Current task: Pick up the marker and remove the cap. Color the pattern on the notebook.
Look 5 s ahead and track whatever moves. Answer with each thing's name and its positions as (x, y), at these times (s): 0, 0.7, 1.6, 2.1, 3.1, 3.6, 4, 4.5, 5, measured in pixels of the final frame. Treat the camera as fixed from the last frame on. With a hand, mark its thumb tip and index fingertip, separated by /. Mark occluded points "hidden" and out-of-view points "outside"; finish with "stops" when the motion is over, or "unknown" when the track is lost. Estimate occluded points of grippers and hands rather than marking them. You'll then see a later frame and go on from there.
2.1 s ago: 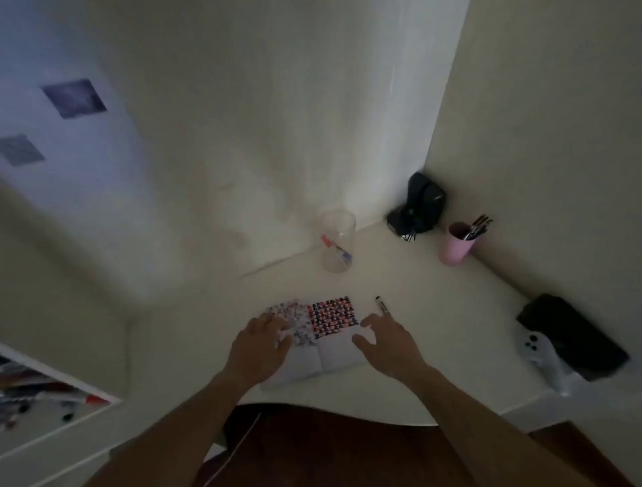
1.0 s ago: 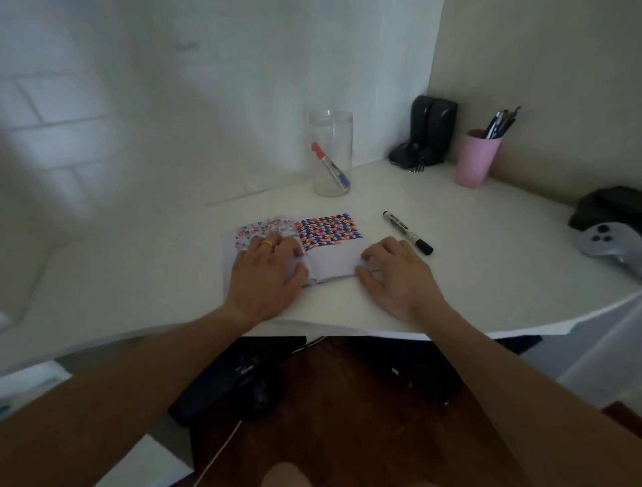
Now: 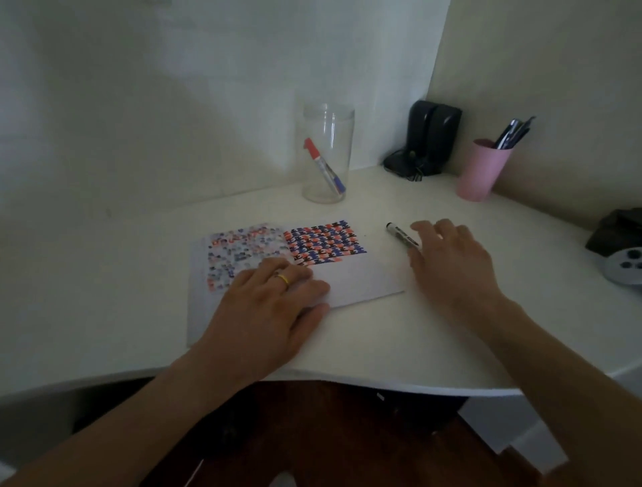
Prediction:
white whiteboard marker with black ends: (408, 240) (350, 223) (377, 207) (412, 190) (400, 236) stops
black marker cap: (404, 257) (361, 243) (326, 211) (304, 200) (313, 239) stops
left hand: (321, 305)/(319, 290) (326, 214)/(313, 229) (336, 216)/(329, 219) (315, 201)/(313, 217) (326, 244)/(332, 236) stops
right hand: (418, 248)/(418, 228) (347, 224)/(339, 226) (347, 198)/(342, 216) (386, 182)/(376, 193) (354, 246)/(356, 244) (357, 246)/(358, 246) stops

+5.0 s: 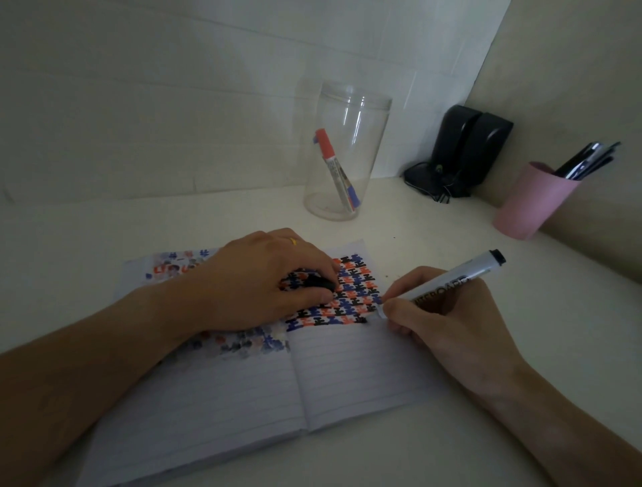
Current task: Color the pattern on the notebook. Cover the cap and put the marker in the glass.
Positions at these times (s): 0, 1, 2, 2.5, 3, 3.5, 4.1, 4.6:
white whiteboard marker with black ends: (437, 285) (420, 240) (392, 241) (397, 239) (391, 245) (365, 283) (378, 28) (343, 166)
black marker cap: (318, 282) (319, 278) (313, 234) (324, 233) (322, 226) (365, 218) outside (340, 112)
left hand: (335, 292)/(343, 278) (337, 285)/(345, 271) (320, 242)/(322, 221) (323, 233)/(330, 229) (318, 221)/(325, 219) (299, 225)/(314, 215) (282, 215)/(286, 212) (286, 216)/(292, 212)
right hand: (382, 307)/(384, 309) (399, 230)/(386, 224) (390, 243)/(377, 236) (407, 239)/(381, 237) (389, 255)/(375, 240) (362, 276)/(363, 209) (393, 32)/outside (379, 77)/(372, 81)

